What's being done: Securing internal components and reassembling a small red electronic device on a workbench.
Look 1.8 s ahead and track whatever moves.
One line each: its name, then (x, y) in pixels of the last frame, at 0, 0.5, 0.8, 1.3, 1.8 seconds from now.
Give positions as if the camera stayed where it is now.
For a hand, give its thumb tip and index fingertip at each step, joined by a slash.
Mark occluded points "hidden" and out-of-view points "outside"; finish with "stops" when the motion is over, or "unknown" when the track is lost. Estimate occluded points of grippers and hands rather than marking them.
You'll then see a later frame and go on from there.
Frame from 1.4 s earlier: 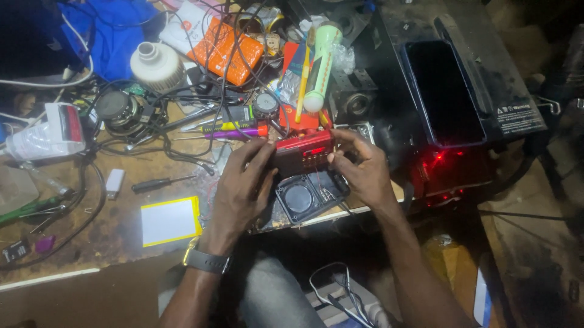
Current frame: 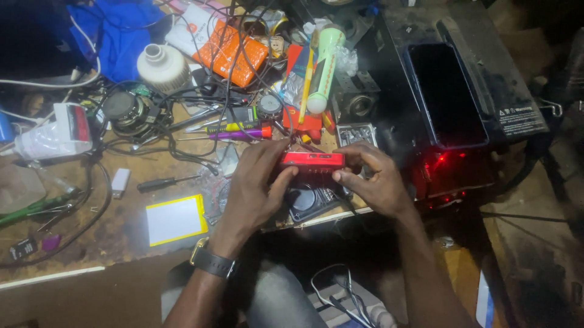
left hand: (296, 169)/(290, 139) (296, 137)/(292, 125) (298, 133)/(299, 119) (293, 134)/(304, 111) (291, 131)/(293, 119)

